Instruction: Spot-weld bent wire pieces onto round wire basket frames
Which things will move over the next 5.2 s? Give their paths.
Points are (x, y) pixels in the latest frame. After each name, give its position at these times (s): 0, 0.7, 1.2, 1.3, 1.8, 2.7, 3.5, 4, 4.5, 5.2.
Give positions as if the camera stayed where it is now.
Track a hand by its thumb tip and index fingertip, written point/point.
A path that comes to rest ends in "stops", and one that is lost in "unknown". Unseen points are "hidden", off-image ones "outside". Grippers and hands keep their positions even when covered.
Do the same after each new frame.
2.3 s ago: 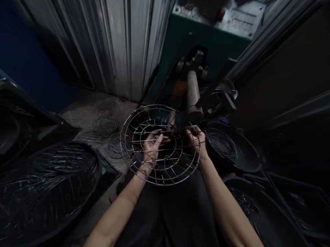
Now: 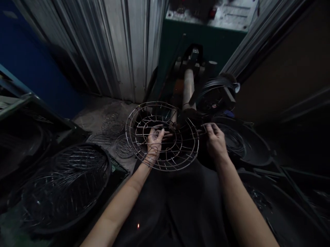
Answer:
deep round wire basket: (162, 136) (161, 136) (159, 140) (160, 139) (161, 138) hidden (179, 201) (194, 217) (194, 230) outside

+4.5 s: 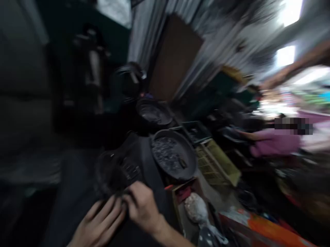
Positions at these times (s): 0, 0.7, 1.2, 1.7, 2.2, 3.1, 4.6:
deep round wire basket: (118, 175) (97, 201) (125, 180) (125, 176) (99, 178) (116, 166) (107, 156)
shallow round wire frame with parallel bars: hidden hidden hidden hidden (83, 201) (98, 173) (88, 176)
right hand: (124, 198)/(123, 198) (127, 202)/(125, 204) (145, 188)/(142, 190) (139, 170)/(137, 171) (122, 179)/(125, 179) (130, 161)/(130, 164) (131, 157)/(131, 158)

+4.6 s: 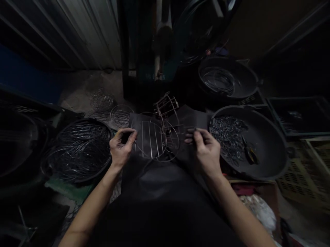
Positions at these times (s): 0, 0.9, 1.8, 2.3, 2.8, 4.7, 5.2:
deep round wire basket: (170, 123) (180, 133) (183, 138) (181, 137) (170, 140) hidden hidden
shallow round wire frame with parallel bars: (154, 137) (163, 143) (163, 143) (161, 147) (160, 148) (160, 132) (160, 132)
left hand: (135, 135)/(134, 135) (139, 145)/(138, 143) (141, 154)/(141, 154) (155, 168)/(160, 164) (142, 160)/(144, 157) (117, 132)/(112, 124) unknown
right hand: (201, 131)/(197, 132) (196, 145)/(193, 145) (203, 157)/(201, 157) (203, 151)/(201, 152) (185, 162)/(182, 162) unknown

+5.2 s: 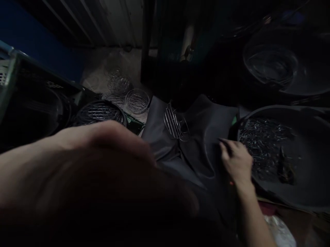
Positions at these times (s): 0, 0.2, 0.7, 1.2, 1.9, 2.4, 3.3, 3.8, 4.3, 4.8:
shallow round wire frame with parallel bars: (175, 123) (175, 123) (170, 121) (163, 124) (164, 124) (166, 123) (188, 137) (183, 138) (187, 139) (185, 140)
right hand: (222, 144)/(220, 139) (192, 134)/(190, 128) (166, 137)/(166, 138) (157, 151)/(154, 150) (191, 113)/(191, 113) (193, 116)/(193, 118) (230, 129)/(231, 129) (214, 127)/(216, 130) (217, 124)/(219, 128) (217, 125)/(221, 120)

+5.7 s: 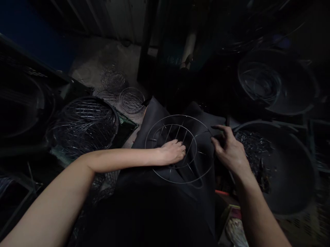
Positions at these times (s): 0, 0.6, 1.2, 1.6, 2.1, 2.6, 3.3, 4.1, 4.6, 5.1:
shallow round wire frame with parallel bars: (178, 148) (178, 146) (176, 144) (174, 138) (171, 140) (173, 142) (175, 145) (167, 117) (157, 88) (169, 60)
left hand: (181, 156)/(181, 155) (182, 148)/(180, 149) (183, 148)/(181, 149) (184, 144)/(188, 141) (184, 142)/(188, 144) (179, 136)/(180, 131) (180, 138)/(179, 139) (175, 110)/(177, 110) (166, 83)/(167, 88) (180, 58)/(179, 62)
right hand: (211, 138)/(211, 127) (212, 135)/(213, 124) (206, 132)/(206, 121) (209, 138)/(211, 126) (203, 140)/(210, 128) (204, 143)/(213, 132) (207, 165)/(213, 157) (204, 102)/(207, 103) (192, 80)/(194, 83) (211, 56)/(212, 62)

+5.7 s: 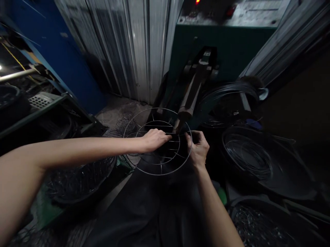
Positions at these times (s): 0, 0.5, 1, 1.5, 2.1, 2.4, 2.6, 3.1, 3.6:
shallow round wire frame with parallel bars: (158, 141) (159, 144) (159, 144) (158, 144) (158, 140) (156, 137) (160, 139) (151, 142) (151, 142)
left hand: (164, 139)/(168, 140) (164, 141)/(167, 141) (164, 141)/(168, 142) (163, 141)/(168, 142) (164, 137)/(167, 139) (163, 137)/(165, 138) (164, 139)/(165, 138) (110, 116)/(111, 114) (115, 153)/(125, 149)
right hand: (187, 133)/(189, 134) (188, 135)/(190, 136) (188, 136)/(190, 138) (187, 133)/(189, 135) (186, 130)/(188, 133) (186, 131)/(188, 132) (191, 139)/(197, 134) (216, 177)/(219, 178) (198, 185)/(198, 178)

